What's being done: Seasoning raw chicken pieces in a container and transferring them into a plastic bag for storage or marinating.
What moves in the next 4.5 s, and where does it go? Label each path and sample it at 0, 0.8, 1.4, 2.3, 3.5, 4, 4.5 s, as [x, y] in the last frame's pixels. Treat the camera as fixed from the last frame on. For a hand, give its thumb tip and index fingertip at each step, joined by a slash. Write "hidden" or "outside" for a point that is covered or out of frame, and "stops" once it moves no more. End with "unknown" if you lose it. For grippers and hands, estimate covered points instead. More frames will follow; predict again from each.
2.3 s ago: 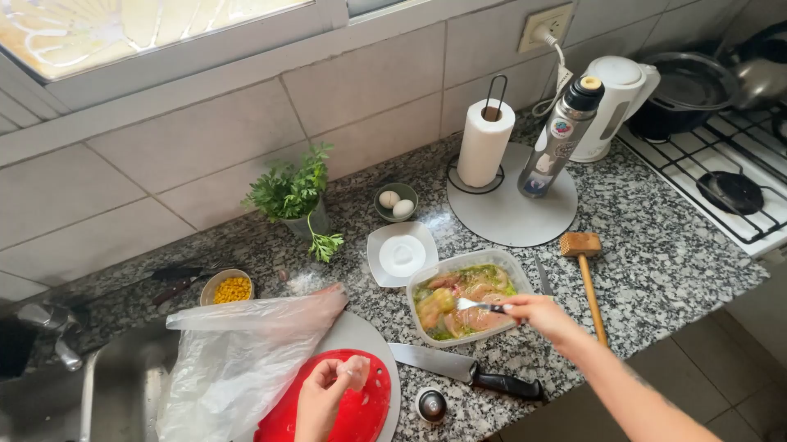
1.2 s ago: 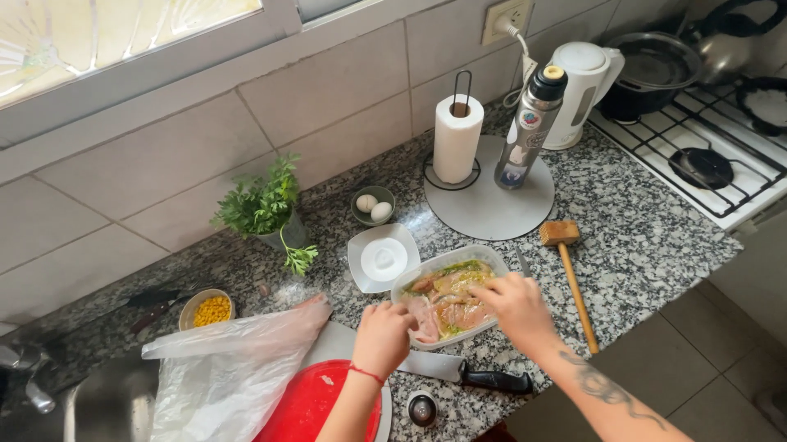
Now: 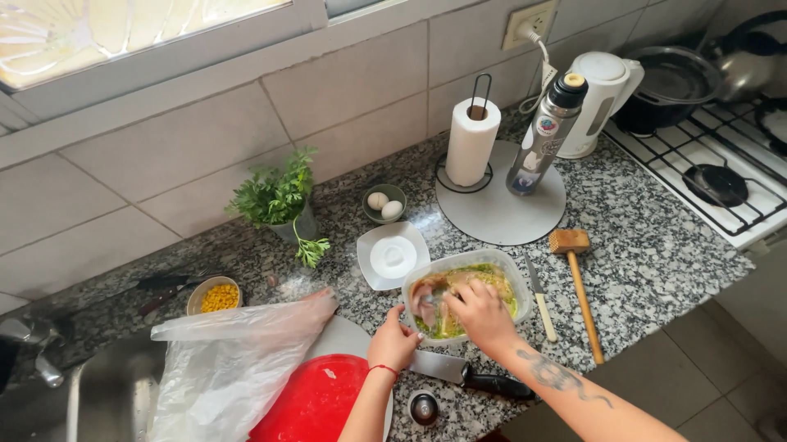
fork with dark handle: [439, 298] [492, 277] [475, 306] [486, 308] [502, 282] [494, 293] [497, 285]
raw chicken piece: [424, 298] [432, 309] [432, 309] [432, 309] [432, 309] [432, 309] [475, 297]
left hand: [419, 336]/[404, 307] [416, 337]/[402, 303] [417, 338]/[402, 303] [416, 338]/[403, 304] [417, 341]/[412, 309] [423, 343]/[414, 320] [427, 343]/[418, 331]
right hand: [466, 305]/[447, 296] [518, 289]/[504, 275] [522, 308]/[490, 302] [519, 312]/[503, 306] [540, 291]/[513, 280] [532, 298]/[502, 287] [524, 293]/[517, 290]

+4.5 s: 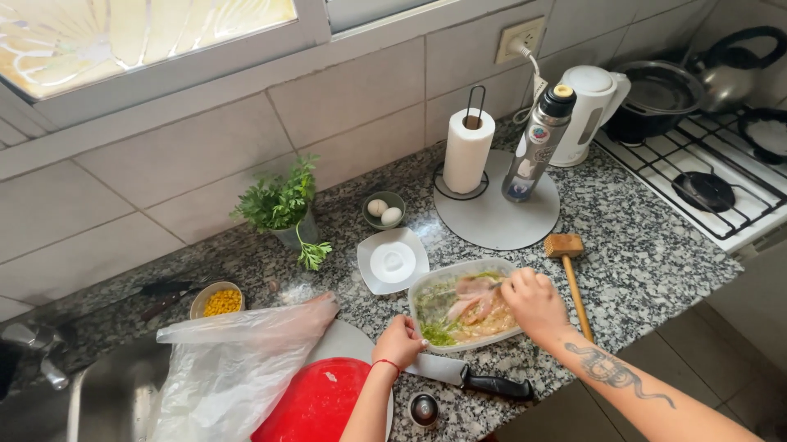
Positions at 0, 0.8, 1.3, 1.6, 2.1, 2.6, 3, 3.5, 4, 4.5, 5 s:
fork with dark handle: [492, 286] [472, 285] [463, 315] [456, 325] [468, 312] [532, 278] [461, 321] [504, 291] [495, 298] [506, 288] [486, 288]
raw chicken piece: [471, 297] [460, 298] [441, 305] [441, 319] [427, 315] hidden hidden hidden hidden hidden hidden
right hand: [519, 294]/[512, 290] [493, 297]/[483, 287] [497, 324]/[469, 315] [492, 328]/[461, 316] [495, 317]/[480, 315] [553, 282]/[543, 273] [503, 328]/[471, 317] [536, 292]/[514, 285] [529, 301]/[510, 292] [537, 292]/[518, 285] [525, 299]/[498, 288]

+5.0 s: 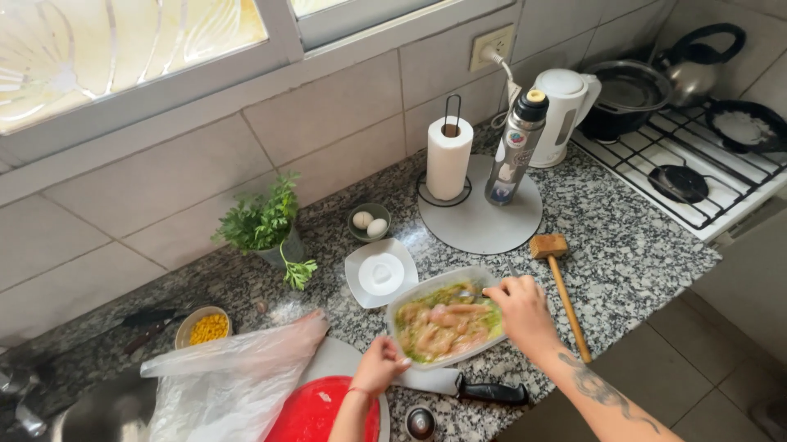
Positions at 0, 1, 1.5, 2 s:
fork with dark handle: [476, 293] [518, 319] [508, 321] [508, 321]
plastic container of marinated chicken: [449, 318] [440, 307] [447, 302] [447, 302]
left hand: [410, 362]/[396, 351] [411, 359]/[395, 346] outside outside
right hand: [514, 303]/[487, 293] [529, 333]/[524, 316] [511, 287]/[517, 288] [370, 384]/[367, 369]

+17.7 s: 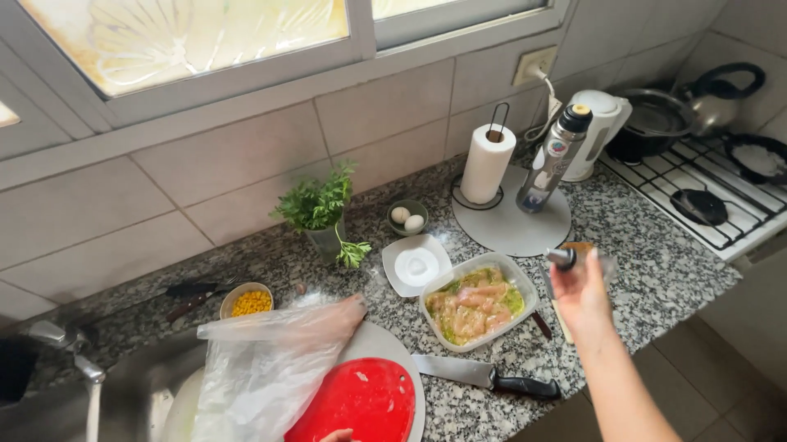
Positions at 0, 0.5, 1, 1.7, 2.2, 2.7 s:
salt shaker with dark cap: [578, 260] [566, 329] [534, 342] [501, 353] stops
clear plastic bag with chicken: [273, 362] [273, 362] [273, 362] [316, 378] [343, 400] [337, 392]
right hand: [589, 251]/[579, 264] [564, 345]/[574, 321] [543, 357]/[540, 320] [387, 416]/[400, 381] outside/[416, 428] outside/[412, 441]

